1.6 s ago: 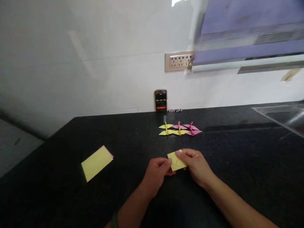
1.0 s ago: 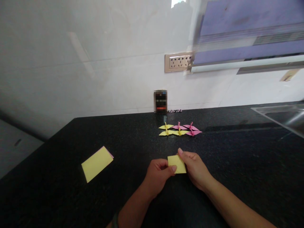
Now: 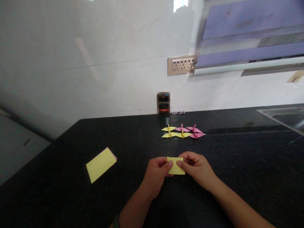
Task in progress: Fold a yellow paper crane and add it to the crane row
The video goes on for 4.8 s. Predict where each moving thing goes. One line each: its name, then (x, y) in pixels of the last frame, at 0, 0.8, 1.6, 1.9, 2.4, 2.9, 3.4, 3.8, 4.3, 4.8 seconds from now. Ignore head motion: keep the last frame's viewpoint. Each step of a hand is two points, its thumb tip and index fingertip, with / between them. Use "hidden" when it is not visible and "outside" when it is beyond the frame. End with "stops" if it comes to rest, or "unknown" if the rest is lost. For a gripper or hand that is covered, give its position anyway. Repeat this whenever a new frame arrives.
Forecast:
folded yellow origami paper: (176, 166) (171, 168) (170, 170) (170, 169) (171, 169) (170, 169) (172, 169) (171, 168) (176, 167) (170, 160)
left hand: (173, 161)/(177, 160) (168, 157)/(173, 159) (170, 159)/(172, 164) (170, 158)/(172, 164) (171, 159)/(172, 164) (166, 155)/(172, 164) (169, 159)/(172, 163) (175, 164)/(172, 163) (173, 159)/(176, 164) (167, 157)/(169, 158)
right hand: (177, 162)/(178, 163) (181, 171)/(170, 163) (178, 169)/(173, 171) (173, 169)/(177, 174) (174, 167)/(177, 174) (175, 167)/(178, 174) (174, 165)/(177, 173) (175, 165)/(177, 171) (179, 159)/(178, 165) (182, 168)/(172, 160)

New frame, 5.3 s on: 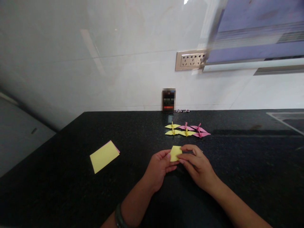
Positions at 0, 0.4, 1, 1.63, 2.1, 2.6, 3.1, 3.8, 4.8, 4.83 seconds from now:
folded yellow origami paper: (176, 153) (178, 154) (179, 162) (175, 160) (174, 161) (174, 163) (175, 164) (181, 155) (179, 158) (179, 158)
left hand: (172, 153)/(176, 151) (177, 156)/(180, 154) (176, 163)/(179, 163) (173, 154)/(178, 156) (173, 154)/(176, 160) (174, 155)/(175, 162) (177, 158)/(177, 165) (178, 160)/(179, 158) (178, 158)/(180, 159) (178, 158)/(180, 158)
right hand: (184, 161)/(178, 157) (183, 157)/(181, 159) (183, 155)/(182, 146) (178, 161)/(177, 164) (176, 162)/(176, 167) (175, 164)/(176, 170) (174, 168)/(175, 173) (181, 157)/(181, 163) (179, 162)/(179, 167) (179, 162)/(179, 167)

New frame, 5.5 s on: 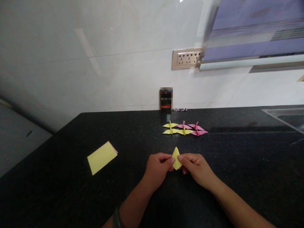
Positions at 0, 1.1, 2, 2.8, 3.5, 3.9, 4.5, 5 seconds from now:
left hand: (176, 158)/(177, 158) (178, 162)/(177, 162) (179, 165)/(179, 167) (176, 156)/(179, 167) (182, 166)/(181, 170) (181, 166)/(177, 173) (172, 154)/(175, 159) (176, 160)/(176, 157)
right hand: (179, 157)/(181, 170) (179, 159)/(179, 171) (176, 161)/(178, 166) (180, 153)/(180, 163) (179, 155)/(179, 163) (178, 159)/(178, 165) (182, 160)/(178, 155) (177, 161)/(177, 160)

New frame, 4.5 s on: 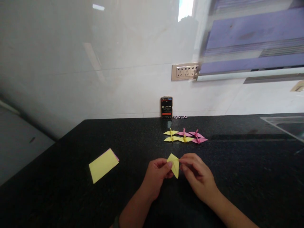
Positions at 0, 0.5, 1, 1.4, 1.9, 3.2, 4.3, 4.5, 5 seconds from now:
folded yellow origami paper: (174, 165) (178, 170) (179, 176) (178, 171) (178, 168) (178, 170) (177, 165) (177, 167) (176, 172)
left hand: (173, 162)/(176, 167) (177, 168)/(177, 165) (178, 172)/(177, 171) (179, 168)/(179, 168) (178, 171)/(177, 166) (175, 165)/(176, 168) (179, 167)/(178, 165) (176, 165)/(178, 169) (180, 171)/(178, 168)
right hand: (183, 168)/(179, 163) (178, 169)/(179, 168) (181, 170)/(180, 171) (183, 170)/(177, 171) (181, 169)/(178, 167) (182, 167)/(181, 171) stops

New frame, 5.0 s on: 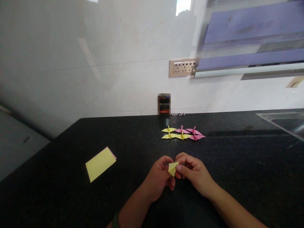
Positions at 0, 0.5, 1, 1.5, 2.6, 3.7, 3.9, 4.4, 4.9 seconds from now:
left hand: (178, 168)/(175, 165) (173, 162)/(174, 161) (175, 166)/(173, 165) (172, 162)/(175, 163) (175, 167)/(176, 169) (172, 163)/(175, 166) stops

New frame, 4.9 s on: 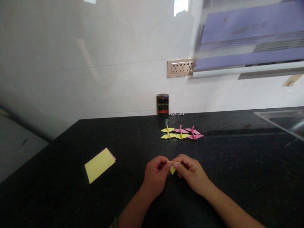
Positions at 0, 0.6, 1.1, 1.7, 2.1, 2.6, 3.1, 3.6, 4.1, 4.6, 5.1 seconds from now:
folded yellow origami paper: (172, 167) (174, 161) (172, 161) (170, 160) (170, 160) (169, 159) (171, 161) stops
left hand: (171, 164)/(171, 168) (177, 169)/(177, 168) (170, 160)/(170, 162) (171, 161)/(172, 160) (172, 162)/(172, 163) (169, 159)/(171, 158) (173, 162)/(173, 160) (173, 163)/(174, 159) (171, 159)/(174, 158) (171, 161)/(174, 160) (169, 161)/(171, 163)
right hand: (174, 164)/(173, 168) (180, 156)/(180, 165) (177, 163)/(174, 157) (174, 162)/(174, 160) (173, 165)/(172, 159) (176, 163)/(172, 159) (175, 162)/(172, 159) (177, 158)/(173, 158) (177, 158)/(173, 159) (177, 160)/(173, 160) (178, 163)/(174, 162)

